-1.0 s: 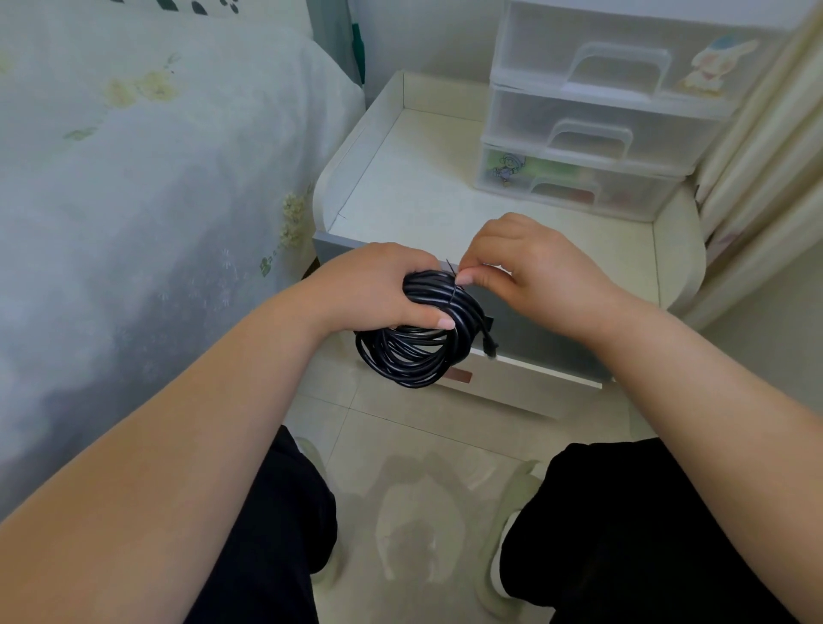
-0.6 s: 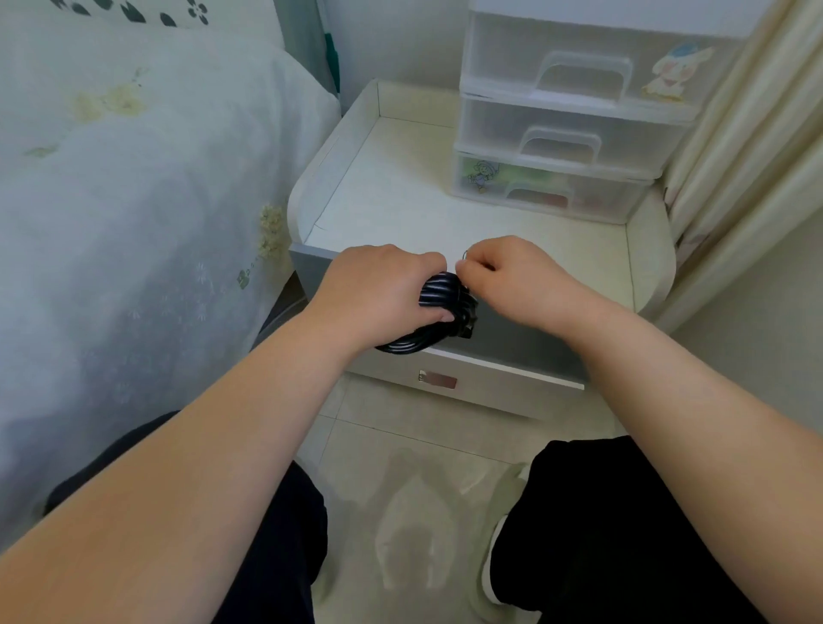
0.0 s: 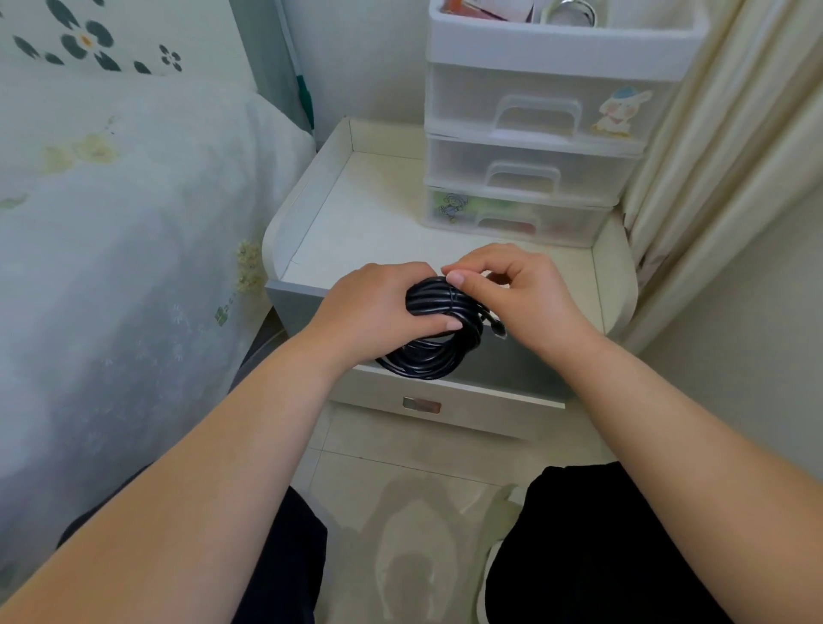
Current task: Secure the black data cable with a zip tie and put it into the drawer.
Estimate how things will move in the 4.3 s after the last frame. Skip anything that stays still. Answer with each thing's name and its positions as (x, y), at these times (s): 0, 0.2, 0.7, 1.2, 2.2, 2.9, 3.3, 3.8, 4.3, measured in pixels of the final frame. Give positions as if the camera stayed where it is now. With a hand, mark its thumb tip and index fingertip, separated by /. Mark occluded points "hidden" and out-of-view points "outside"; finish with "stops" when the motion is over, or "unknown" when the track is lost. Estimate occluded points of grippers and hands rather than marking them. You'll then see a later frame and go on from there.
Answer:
coiled black data cable: (432, 328) (434, 322) (429, 270) (413, 246) (393, 230) (529, 56) (540, 77) (531, 92) hidden
translucent plastic drawer with rabbit sticker: (540, 111) (540, 111) (540, 111) (536, 105) (528, 123) (528, 123) (528, 123) (529, 119) (523, 88)
left hand: (462, 317)/(443, 294) (465, 310)/(438, 290) (451, 242)/(419, 243) (417, 208)/(395, 229) (370, 188)/(380, 215) (377, 196)/(392, 224) (371, 204)/(382, 231) (374, 203)/(387, 233) (387, 209)/(397, 235)
right hand: (446, 273)/(442, 272) (447, 281)/(443, 282) (465, 194)/(481, 167) (571, 135)/(554, 72) (446, 281)/(404, 230) (540, 69)/outside (517, 88)/(536, 35) (530, 131)/(536, 85) (548, 84)/(598, 10)

